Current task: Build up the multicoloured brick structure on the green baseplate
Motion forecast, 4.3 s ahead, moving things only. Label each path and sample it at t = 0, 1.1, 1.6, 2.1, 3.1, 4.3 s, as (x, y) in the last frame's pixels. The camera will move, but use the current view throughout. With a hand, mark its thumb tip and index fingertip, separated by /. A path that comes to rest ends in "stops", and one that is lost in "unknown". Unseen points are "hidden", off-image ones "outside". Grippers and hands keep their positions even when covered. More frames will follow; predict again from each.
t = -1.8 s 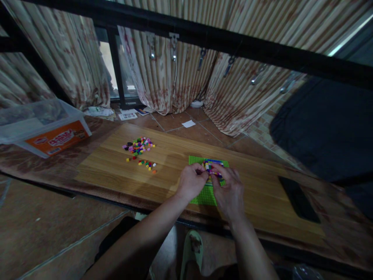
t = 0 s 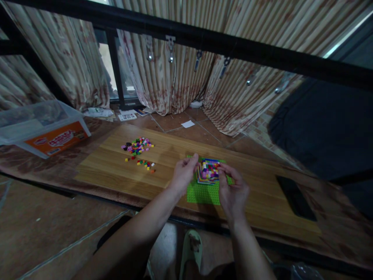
small green brick: hidden (196, 175) (204, 171) hidden hidden hidden
left hand: (203, 156)/(200, 168) (191, 149)/(203, 161) (207, 170)/(204, 175) (208, 172)/(206, 178) (209, 171)/(203, 175) (208, 170)/(206, 174)
right hand: (222, 171)/(219, 166) (199, 176)/(194, 173) (208, 173)/(204, 168) (207, 174)/(210, 160) (211, 173)/(213, 160) (218, 171)/(219, 162)

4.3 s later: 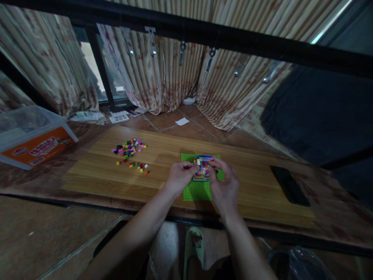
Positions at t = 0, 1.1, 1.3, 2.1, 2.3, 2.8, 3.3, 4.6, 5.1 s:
small red brick: hidden hidden (184, 169) (194, 166) (200, 167) (200, 168) (206, 171) hidden hidden
left hand: (201, 167)/(200, 172) (196, 159)/(197, 169) (178, 151)/(189, 160) (187, 157)/(192, 161) (196, 164)/(195, 170) (202, 164)/(198, 173) (196, 167)/(197, 172) (202, 171)/(200, 171) (201, 172)/(200, 171)
right hand: (211, 168)/(211, 158) (208, 163)/(215, 157) (217, 163)/(218, 158) (195, 170)/(192, 165) (201, 170)/(200, 163) (200, 171)/(200, 166) (210, 172)/(207, 170) (211, 169)/(210, 164) (208, 168)/(210, 161)

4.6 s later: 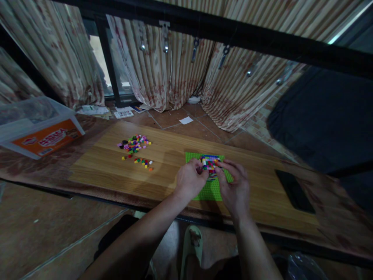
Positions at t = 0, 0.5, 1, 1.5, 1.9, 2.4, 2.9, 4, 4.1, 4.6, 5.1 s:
small magenta brick: hidden hidden (186, 168) (193, 166) (214, 167) (206, 172) hidden hidden hidden hidden hidden
left hand: (208, 171)/(205, 171) (206, 171)/(205, 170) (186, 150)/(194, 158) (188, 148)/(204, 153) (195, 160)/(196, 162) (205, 170)/(203, 171) (210, 170)/(205, 171) (153, 169)/(155, 169) (150, 171)/(152, 171) (168, 167)/(170, 169) (203, 172)/(208, 172)
right hand: (217, 169)/(216, 164) (213, 168)/(216, 161) (219, 167)/(218, 161) (195, 170)/(192, 165) (214, 169)/(213, 168) (209, 172)/(208, 170) (215, 170)/(214, 166) (223, 166)/(222, 163) (223, 166)/(222, 163) (229, 165)/(227, 162) (225, 165)/(224, 164)

